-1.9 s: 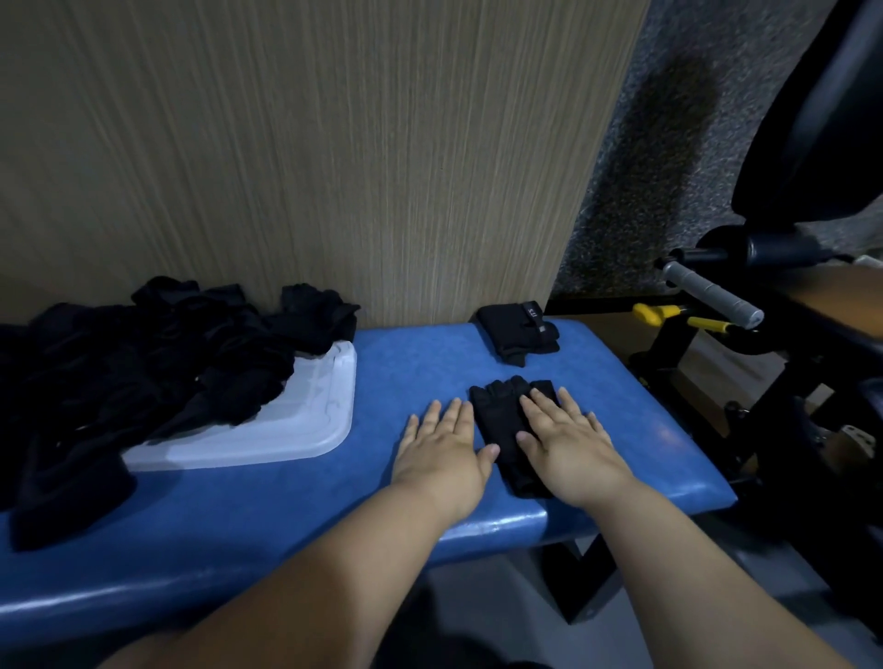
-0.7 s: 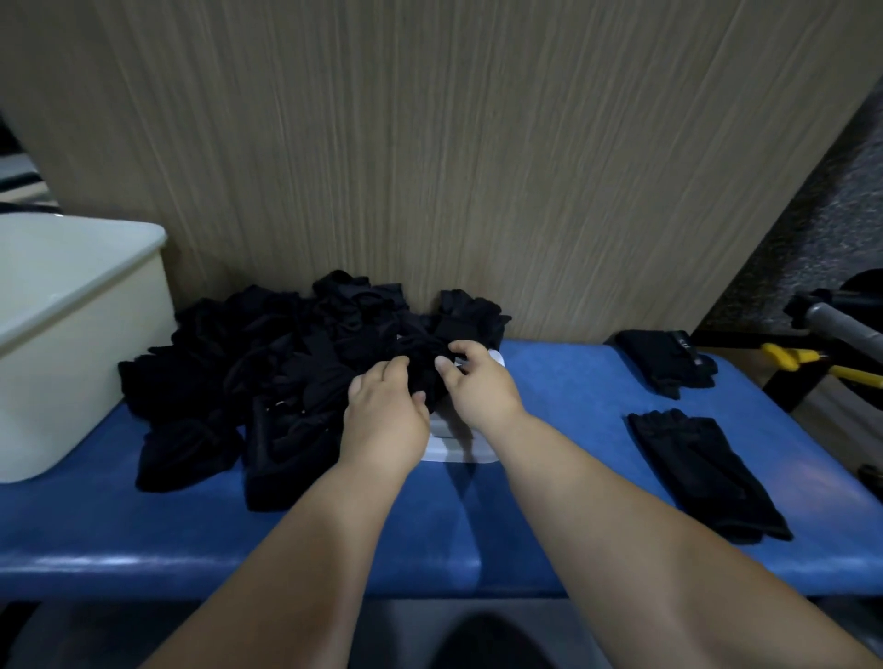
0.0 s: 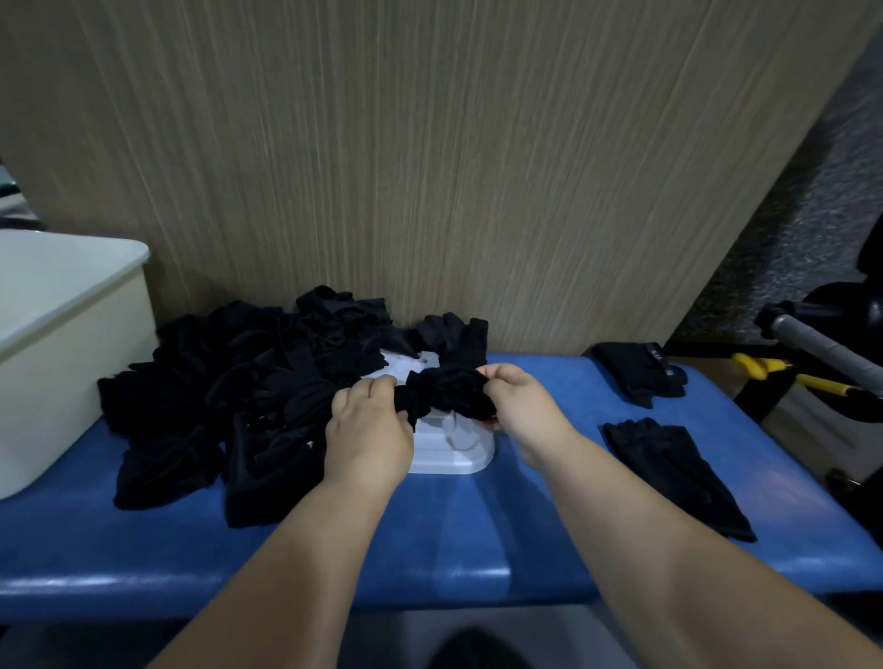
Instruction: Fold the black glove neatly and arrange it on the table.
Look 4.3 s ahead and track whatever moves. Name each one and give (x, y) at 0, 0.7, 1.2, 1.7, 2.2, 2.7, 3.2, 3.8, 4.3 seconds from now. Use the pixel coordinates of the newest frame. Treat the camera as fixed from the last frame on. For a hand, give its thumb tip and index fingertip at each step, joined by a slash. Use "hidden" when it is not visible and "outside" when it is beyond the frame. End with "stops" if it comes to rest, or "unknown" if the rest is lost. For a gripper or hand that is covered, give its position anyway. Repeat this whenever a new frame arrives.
black fingerless glove: (447, 392) (563, 439) (584, 427) (583, 430) (591, 427) (603, 421) (577, 425) (596, 442) (588, 468)
left hand: (400, 401)/(388, 371) (555, 454)/(561, 419) (572, 441)/(568, 433) (561, 424)/(565, 421) (557, 430)/(550, 436) (565, 409)/(562, 459) (541, 413)/(549, 406) (556, 425)/(525, 390) (562, 449)/(544, 402)
right hand: (489, 390)/(467, 384) (592, 434)/(578, 433) (602, 436)/(603, 425) (585, 460)/(593, 432) (617, 432)/(628, 431) (637, 420)/(619, 411) (624, 403)/(631, 429) (620, 419)/(603, 410) (615, 442)/(609, 408)

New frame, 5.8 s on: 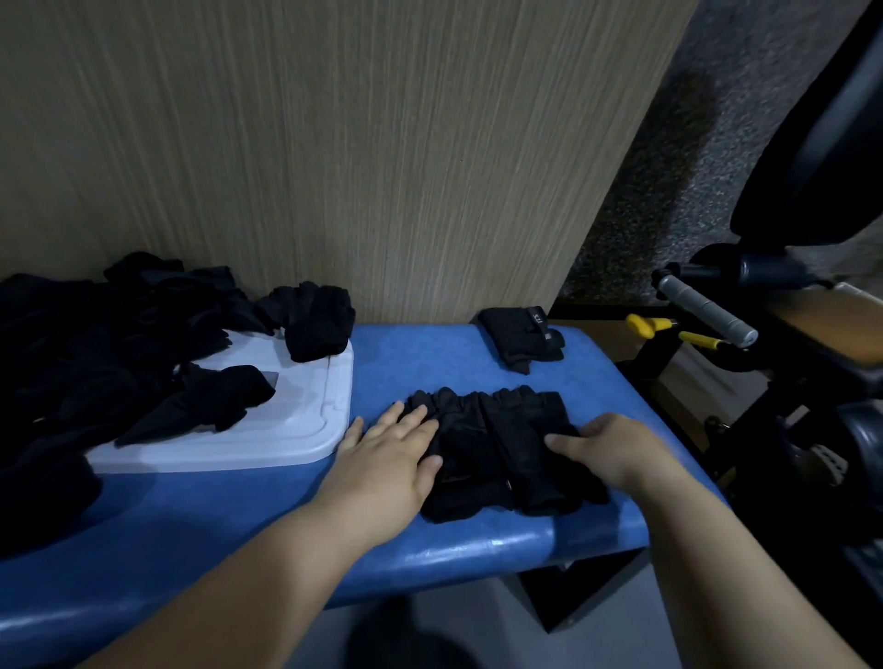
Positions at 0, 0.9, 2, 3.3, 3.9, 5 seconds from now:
black fingerless glove: (538, 448) (464, 441) (451, 446) (458, 446) (461, 446) (450, 443)
left hand: (437, 445)/(437, 404) (413, 418)/(426, 410) (426, 425)/(397, 439) (396, 479)/(449, 440) (417, 461)/(443, 439) (408, 426)/(426, 382)
right hand: (544, 438)/(580, 461) (489, 388)/(485, 375) (481, 427)/(472, 410) (508, 438)/(485, 432) (509, 497)/(474, 443) (471, 423)/(488, 401)

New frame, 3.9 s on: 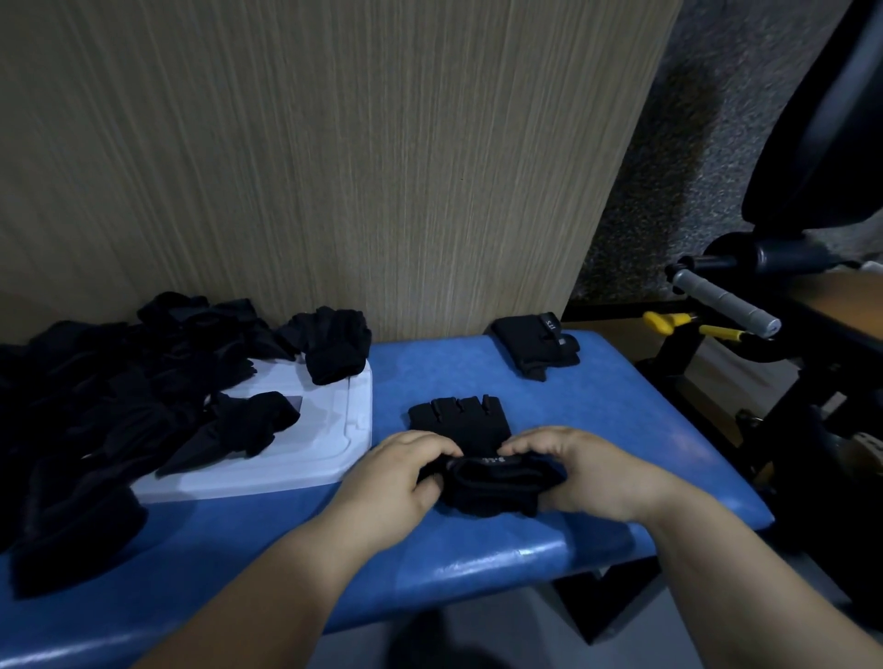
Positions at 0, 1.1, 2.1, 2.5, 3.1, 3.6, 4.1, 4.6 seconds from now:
black fingerless glove: (480, 458) (471, 456) (466, 460) (461, 458) (462, 442) (478, 382) (476, 338) (472, 337)
black fingerless glove: (483, 476) (470, 453) (466, 457) (460, 454) (462, 436) (478, 376) (476, 332) (471, 332)
left hand: (440, 474)/(464, 451) (429, 441)/(443, 397) (463, 460)/(461, 412) (451, 453)/(426, 396) (449, 436)/(405, 391) (469, 375)/(427, 344) (463, 329)/(438, 292) (457, 329)/(439, 304)
right hand: (533, 505)/(494, 453) (490, 434)/(505, 410) (470, 447)/(465, 408) (468, 442)/(478, 411) (465, 428)/(491, 431) (499, 368)/(496, 376) (494, 318)/(510, 320) (489, 317)/(493, 311)

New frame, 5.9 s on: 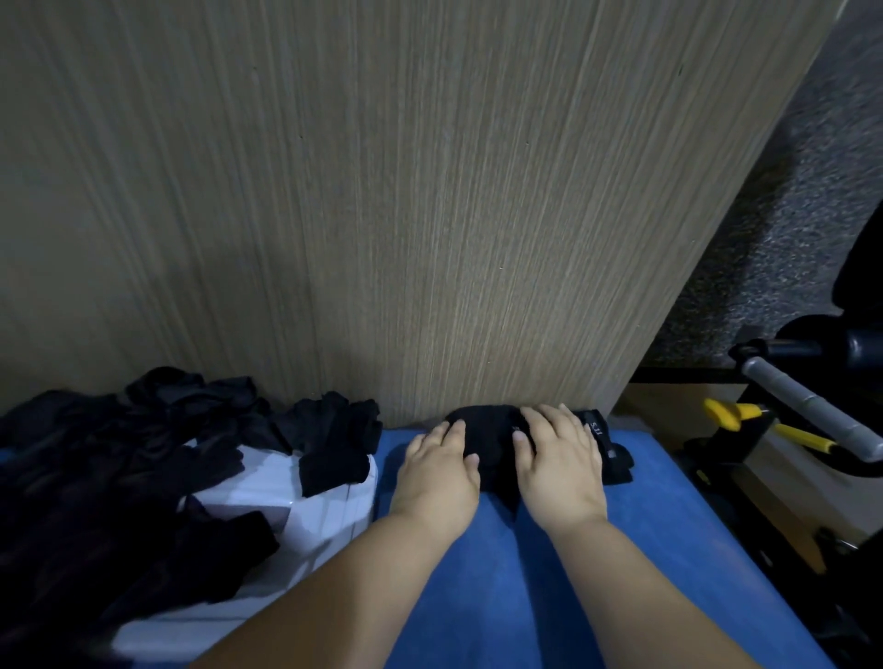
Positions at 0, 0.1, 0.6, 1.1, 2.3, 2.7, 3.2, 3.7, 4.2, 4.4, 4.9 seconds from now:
black fingerless glove: (334, 441) (334, 441) (336, 435) (354, 434) (437, 588) (438, 603) (449, 603) (461, 624) (464, 607) stops
left hand: (471, 445)/(456, 411) (456, 445)/(444, 411) (323, 460)/(299, 431) (347, 463)/(330, 419) (418, 621)/(402, 630) (407, 596)/(386, 618) (389, 610)/(376, 625) (425, 625)/(404, 648) (438, 627)/(420, 627) (406, 615)/(393, 635) (404, 566)/(407, 588)
right hand: (520, 428)/(524, 404) (513, 432)/(514, 415) (356, 458)/(370, 423) (374, 467)/(372, 447) (475, 633)/(460, 601) (448, 637)/(478, 627) (456, 613)/(504, 639) (491, 591)/(516, 637) (465, 607)/(477, 605) (503, 603)/(511, 610) (485, 608)/(476, 589)

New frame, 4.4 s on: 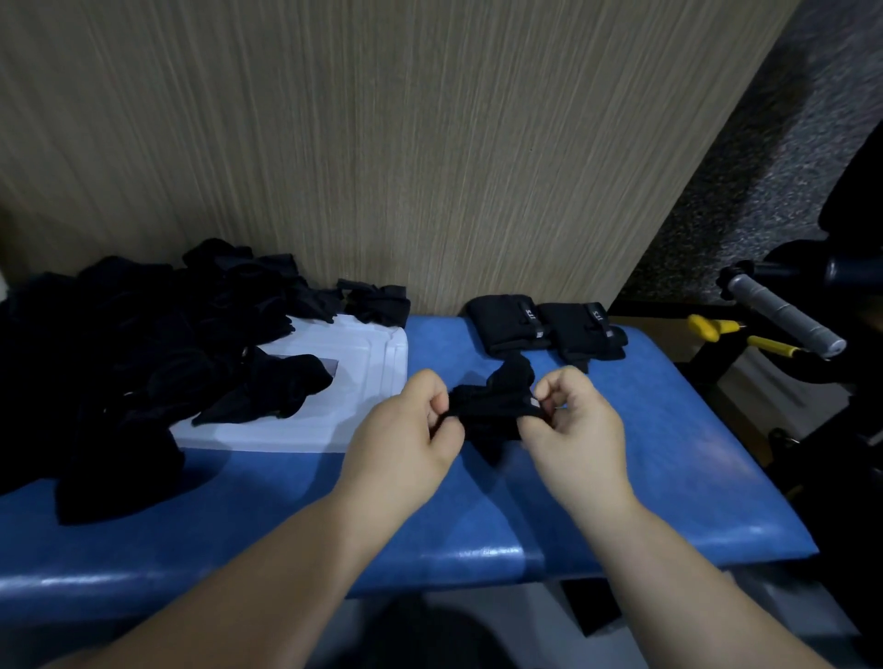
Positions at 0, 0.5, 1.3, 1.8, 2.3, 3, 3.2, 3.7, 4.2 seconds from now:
black fingerless glove: (494, 406) (490, 408) (509, 419) (596, 430) (616, 449) (591, 435) (590, 436) (605, 426) (605, 426)
left hand: (449, 414)/(443, 419) (446, 383)/(446, 404) (476, 402)/(461, 373) (537, 406)/(528, 392) (581, 416)/(579, 401) (585, 436)/(572, 394) (581, 442)/(567, 396) (511, 409)/(494, 370) (353, 359)/(353, 335)
right hand: (523, 412)/(532, 407) (510, 413)/(505, 394) (540, 377)/(497, 393) (614, 397)/(601, 379) (636, 406)/(634, 365) (592, 439)/(589, 396) (591, 439)/(589, 398) (546, 409)/(532, 380) (426, 376)/(421, 356)

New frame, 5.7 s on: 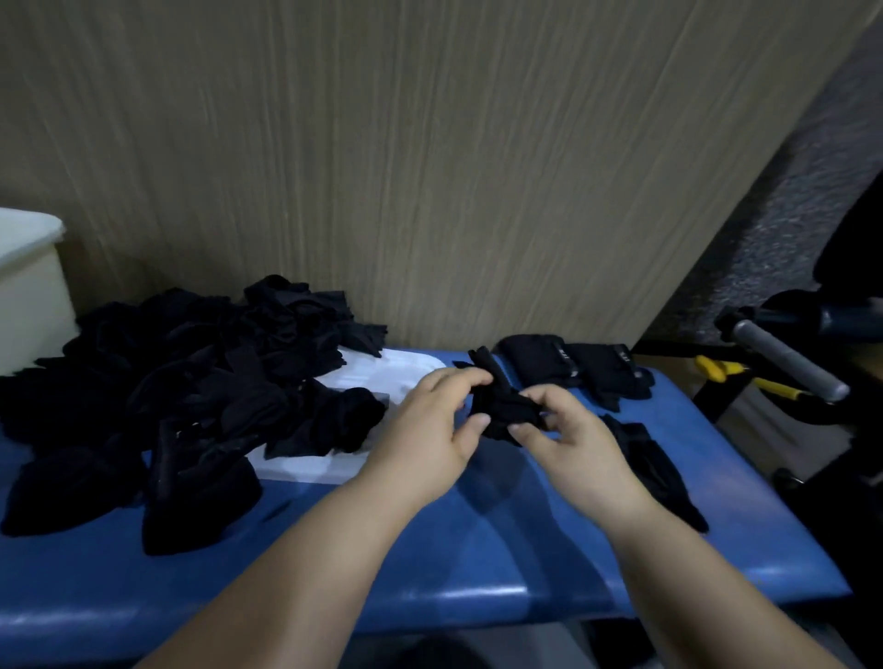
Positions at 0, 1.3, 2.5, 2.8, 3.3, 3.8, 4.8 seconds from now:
black fingerless glove: (499, 399) (528, 440) (548, 411) (516, 444) (500, 428) (521, 459) (537, 477)
left hand: (482, 413)/(492, 374) (521, 437)/(519, 439) (500, 427)/(508, 425) (528, 392)/(527, 434) (468, 389)/(471, 386) (508, 399)/(520, 403) (521, 440)/(525, 410)
right hand: (508, 422)/(507, 414) (542, 454)/(568, 464) (586, 437)/(596, 434) (577, 466)/(560, 462) (572, 459)/(565, 445) (553, 430)/(535, 439) (553, 455)/(553, 417)

